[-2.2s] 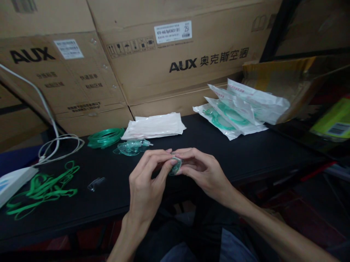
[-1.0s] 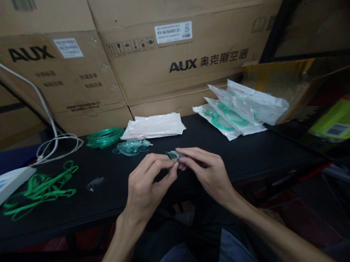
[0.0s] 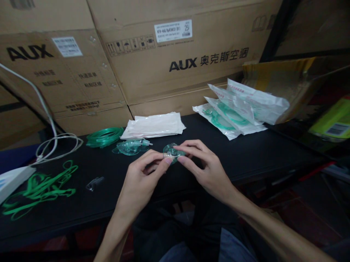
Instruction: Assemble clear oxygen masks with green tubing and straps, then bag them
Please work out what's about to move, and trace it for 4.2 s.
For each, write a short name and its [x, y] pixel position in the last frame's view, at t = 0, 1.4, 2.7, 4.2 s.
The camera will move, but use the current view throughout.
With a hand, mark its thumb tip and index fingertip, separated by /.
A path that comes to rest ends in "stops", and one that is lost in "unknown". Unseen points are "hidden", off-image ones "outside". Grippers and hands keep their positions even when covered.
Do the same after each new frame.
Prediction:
clear green oxygen mask: [173, 152] [184, 156] [185, 163] [182, 174]
small metal nose clip: [169, 154] [177, 157] [175, 156] [175, 168]
left hand: [171, 159]/[172, 164] [172, 158]/[169, 158] [179, 162]/[177, 161] [179, 175]/[181, 160]
right hand: [178, 160]/[173, 149] [180, 157]/[176, 152] [179, 157]/[173, 154] [180, 156]/[174, 165]

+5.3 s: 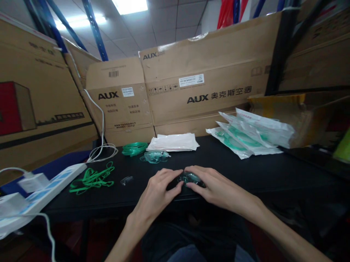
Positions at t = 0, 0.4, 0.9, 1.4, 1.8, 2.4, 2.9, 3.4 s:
clear green oxygen mask: [191, 180] [191, 182] [192, 186] [189, 182] [186, 182] [186, 179] [177, 155] [165, 153]
small metal nose clip: [182, 178] [180, 181] [179, 185] [152, 188] [131, 178] [126, 178] hidden hidden
left hand: [181, 183]/[185, 171] [180, 188]/[184, 175] [177, 189]/[181, 178] [154, 189]/[153, 185] [135, 182]/[136, 167] [132, 178]/[132, 172] [152, 156]/[154, 150] [157, 153]/[160, 150]
right hand: [188, 186]/[181, 173] [183, 183]/[183, 184] [184, 186]/[183, 188] [186, 185]/[180, 177] [184, 184]/[179, 174] [184, 181]/[179, 172] [177, 157]/[173, 150] [167, 152]/[164, 147]

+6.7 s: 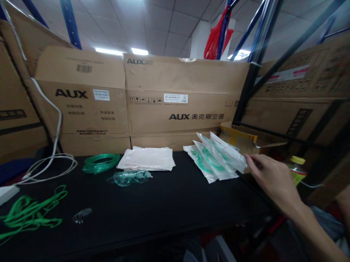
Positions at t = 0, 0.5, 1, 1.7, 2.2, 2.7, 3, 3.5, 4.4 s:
white and clear plastic pouch: [230, 152] [228, 151] [221, 127] [174, 176] [180, 174] [183, 176] [190, 182] [156, 152] hidden
clear green oxygen mask: hidden hidden hidden [159, 166] [167, 166] [171, 171] [178, 177] [193, 177] [189, 191]
coil of green tubing: hidden hidden hidden [171, 173] [180, 173] [185, 177] [190, 181] [206, 181] [205, 187]
green elastic strap: hidden hidden hidden [165, 165] [173, 164] [180, 170] [185, 173] [195, 173] [192, 185]
right hand: [246, 158]/[245, 162] [231, 144]/[229, 144] [223, 115]/[223, 115] [208, 191]/[202, 187] [204, 184]/[202, 183] [198, 185]/[195, 184] [202, 190]/[203, 191] [217, 192]/[216, 191] [212, 192]/[215, 194]

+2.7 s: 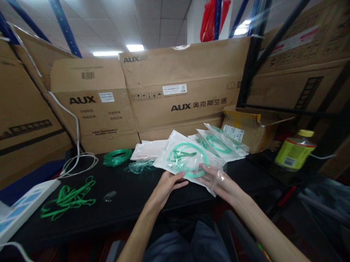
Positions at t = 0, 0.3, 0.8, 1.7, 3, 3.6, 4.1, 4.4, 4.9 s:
white and clear plastic pouch: [189, 160] [195, 165] [162, 142] hidden [159, 149] stops
clear green oxygen mask: [177, 156] [183, 160] [198, 161] [195, 172] [192, 197] [177, 198] [176, 201] [171, 193] [167, 190]
coil of green tubing: [190, 160] [194, 163] [211, 162] [209, 167] [199, 177] [189, 179] [185, 180] [183, 183] [182, 182]
green elastic strap: [184, 154] [189, 157] [200, 157] [197, 167] [189, 183] [177, 185] [177, 183] [181, 181] [178, 180]
left hand: [185, 170]/[185, 166] [171, 163]/[178, 166] [141, 145]/[147, 144] unknown
right hand: [202, 165]/[199, 165] [205, 168]/[207, 170] [221, 171]/[220, 170] [216, 171]/[219, 172] [210, 180]/[212, 181] [198, 182]/[200, 186] [196, 186]/[191, 187] [200, 185]/[200, 184] [179, 189]/[175, 190]

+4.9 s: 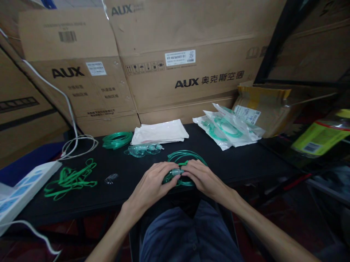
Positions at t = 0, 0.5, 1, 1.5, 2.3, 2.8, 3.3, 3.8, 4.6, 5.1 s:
clear green oxygen mask: [171, 175] [171, 175] [171, 175] [170, 176] [170, 176] [171, 177] [170, 177] [138, 171] [144, 175] [147, 177]
green elastic strap: [182, 165] [184, 163] [183, 165] [184, 165] [183, 166] [182, 167] [183, 168] [162, 169] [165, 168] [165, 168]
left hand: [178, 178]/[180, 170] [178, 177]/[180, 172] [177, 177]/[179, 172] [178, 179]/[180, 174] [178, 178]/[180, 173] [177, 179]/[179, 173] [176, 179]/[179, 173] [148, 172]/[148, 163] [174, 157]/[176, 154] [181, 157]/[182, 153]
right hand: [184, 174]/[179, 174] [183, 173]/[181, 178] [182, 176]/[178, 175] [182, 176]/[182, 179] [183, 175]/[183, 178] [186, 171]/[185, 180] [183, 173]/[184, 178] [185, 177]/[183, 173] [191, 186]/[191, 183] [192, 184]/[191, 182]

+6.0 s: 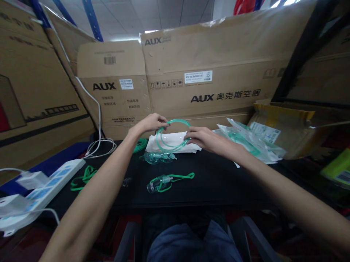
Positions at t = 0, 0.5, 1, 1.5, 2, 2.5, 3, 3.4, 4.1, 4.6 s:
clear green oxygen mask: [159, 184] [159, 184] [159, 184] [161, 180] [173, 162] [185, 163] [192, 179] [195, 184] [203, 179] [197, 181]
coil of green tubing: [174, 135] [132, 137] [130, 142] [135, 143] stops
green elastic strap: [176, 179] [176, 179] [176, 179] [163, 184] [177, 173] [188, 178] [185, 184] [187, 186] [185, 189] [185, 193]
left hand: [168, 126]/[167, 129] [131, 134]/[130, 131] [130, 127]/[131, 125] [167, 177]/[168, 166] [166, 166]/[161, 158] [186, 173]/[186, 172] [187, 178]/[189, 181] [187, 178]/[184, 185] [188, 177]/[188, 182] [193, 185]/[189, 181]
right hand: [187, 142]/[183, 143] [138, 141]/[138, 142] [134, 143]/[133, 139] [169, 175]/[163, 172] [180, 170]/[178, 166] [191, 169]/[192, 166] [186, 183]/[182, 172] [193, 186]/[190, 180] [199, 181]/[196, 176] [194, 186]/[189, 178]

